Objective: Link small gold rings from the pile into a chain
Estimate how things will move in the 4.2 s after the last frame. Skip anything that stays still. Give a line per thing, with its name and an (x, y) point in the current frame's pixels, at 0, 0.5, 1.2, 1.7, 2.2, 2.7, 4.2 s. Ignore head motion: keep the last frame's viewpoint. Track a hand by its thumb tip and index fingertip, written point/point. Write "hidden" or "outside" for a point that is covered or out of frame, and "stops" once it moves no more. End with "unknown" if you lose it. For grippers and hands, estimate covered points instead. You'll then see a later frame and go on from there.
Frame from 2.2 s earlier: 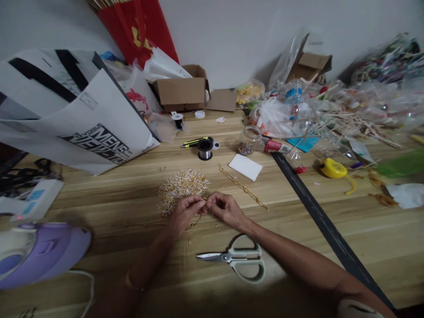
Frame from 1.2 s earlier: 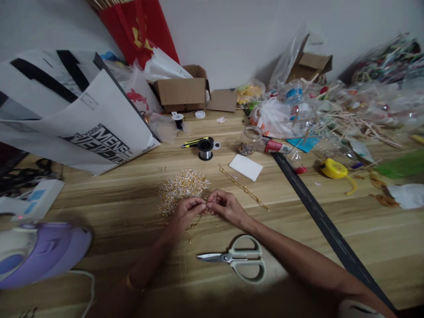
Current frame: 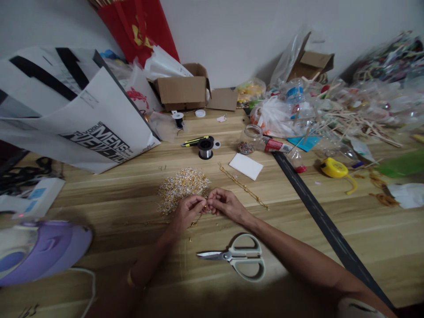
left hand: (209, 203)/(208, 207) (209, 206)/(209, 204) (209, 208)/(207, 205) (209, 207)/(206, 209) (207, 203)/(204, 206) (203, 198)/(199, 200) (197, 195)/(194, 197)
right hand: (208, 202)/(210, 203) (209, 200)/(211, 202) (208, 203)/(210, 204) (208, 204)/(209, 204) (210, 199)/(208, 199) (209, 206)/(203, 205) (207, 212)/(207, 207)

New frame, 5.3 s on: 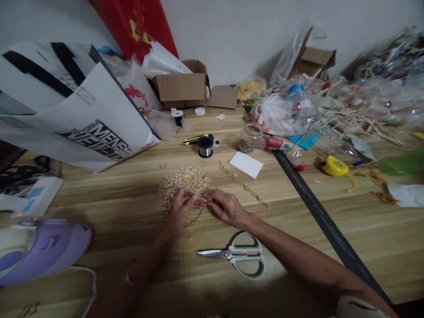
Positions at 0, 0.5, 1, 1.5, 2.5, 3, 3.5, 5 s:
left hand: (200, 196)/(194, 195) (207, 203)/(205, 199) (207, 203)/(205, 203) (207, 203)/(204, 203) (206, 204)/(204, 204) (206, 205)/(204, 204) (205, 203)/(203, 200) (193, 193)/(189, 189)
right hand: (210, 204)/(208, 205) (210, 204)/(207, 206) (209, 204)/(208, 206) (209, 206)/(208, 204) (208, 209)/(211, 207) (209, 207)/(208, 206) (210, 204)/(208, 205) (216, 196)/(209, 196)

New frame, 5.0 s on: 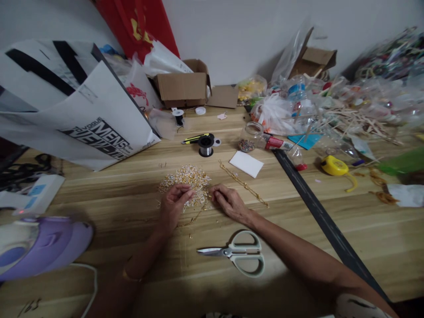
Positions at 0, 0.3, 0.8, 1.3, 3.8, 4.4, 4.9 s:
left hand: (194, 192)/(190, 188) (203, 200)/(200, 195) (204, 203)/(205, 192) (200, 200)/(203, 192) unknown
right hand: (216, 194)/(210, 195) (218, 194)/(211, 194) (209, 205)/(205, 204) (210, 203)/(207, 206) (216, 194)/(215, 196) stops

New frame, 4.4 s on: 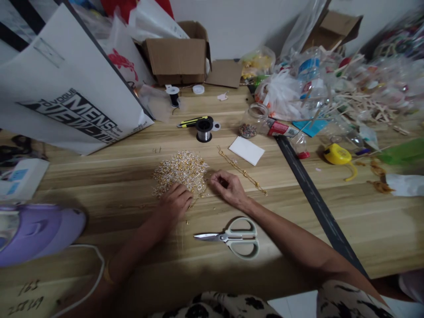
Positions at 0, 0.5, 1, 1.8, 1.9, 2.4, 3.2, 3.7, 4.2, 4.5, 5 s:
short gold ring chain: (197, 199) (205, 195) (201, 197) (195, 201) stops
left hand: (193, 197)/(193, 202) (206, 203)/(206, 205) (216, 210)/(211, 215) (187, 193)/(191, 194) (188, 201)/(189, 204) (189, 221)/(186, 228) (164, 200)/(160, 196) (166, 196)/(168, 197) (168, 208)/(166, 213) (168, 202)/(168, 207) (170, 195)/(173, 197)

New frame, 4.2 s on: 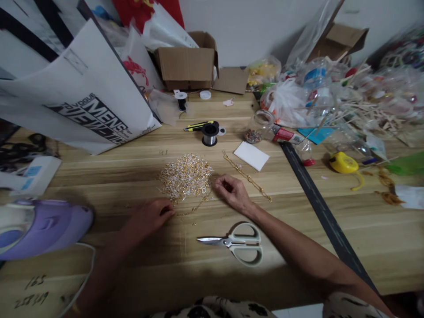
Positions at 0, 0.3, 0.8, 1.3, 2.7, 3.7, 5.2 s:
short gold ring chain: (201, 203) (201, 203) (201, 203) (201, 203) (201, 203) (201, 203) (211, 195)
left hand: (173, 210)/(171, 215) (173, 204)/(173, 208) (175, 196)/(178, 198) (175, 199)/(175, 206) (188, 191)/(185, 191) (185, 191)/(187, 192) (210, 202)/(208, 207)
right hand: (217, 186)/(217, 189) (217, 186)/(217, 189) (217, 186)/(217, 189) (217, 186)/(217, 188) (217, 186)/(217, 189) (217, 186)/(217, 188) (222, 176)/(224, 179)

